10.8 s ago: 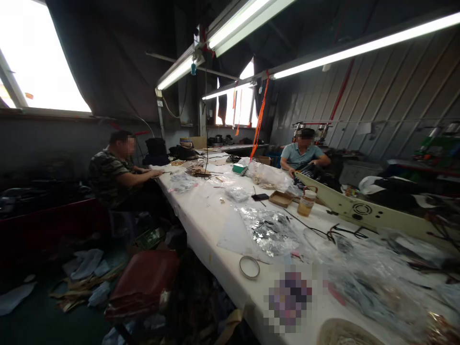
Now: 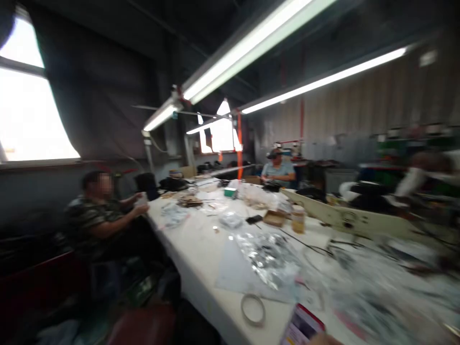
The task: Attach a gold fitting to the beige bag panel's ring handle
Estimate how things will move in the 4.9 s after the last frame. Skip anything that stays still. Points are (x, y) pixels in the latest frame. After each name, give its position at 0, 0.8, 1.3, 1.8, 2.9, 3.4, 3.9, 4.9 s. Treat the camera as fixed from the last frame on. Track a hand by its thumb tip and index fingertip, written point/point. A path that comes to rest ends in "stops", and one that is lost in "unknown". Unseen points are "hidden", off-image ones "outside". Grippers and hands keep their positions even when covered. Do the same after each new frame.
small silver backing plate: hidden hidden hidden hidden hidden hidden (274, 259) (375, 343)

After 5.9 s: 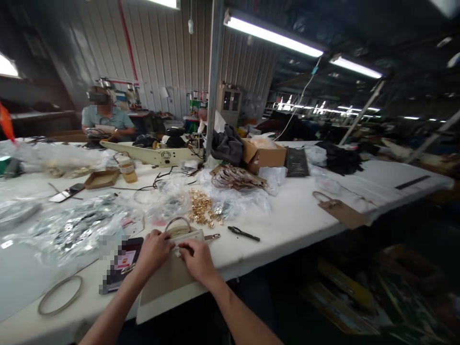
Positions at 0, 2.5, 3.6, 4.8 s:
beige bag panel with ring handle: (169, 273) (173, 276) (170, 285) (172, 278)
left hand: (170, 242)/(168, 238) (169, 256)/(174, 251) unknown

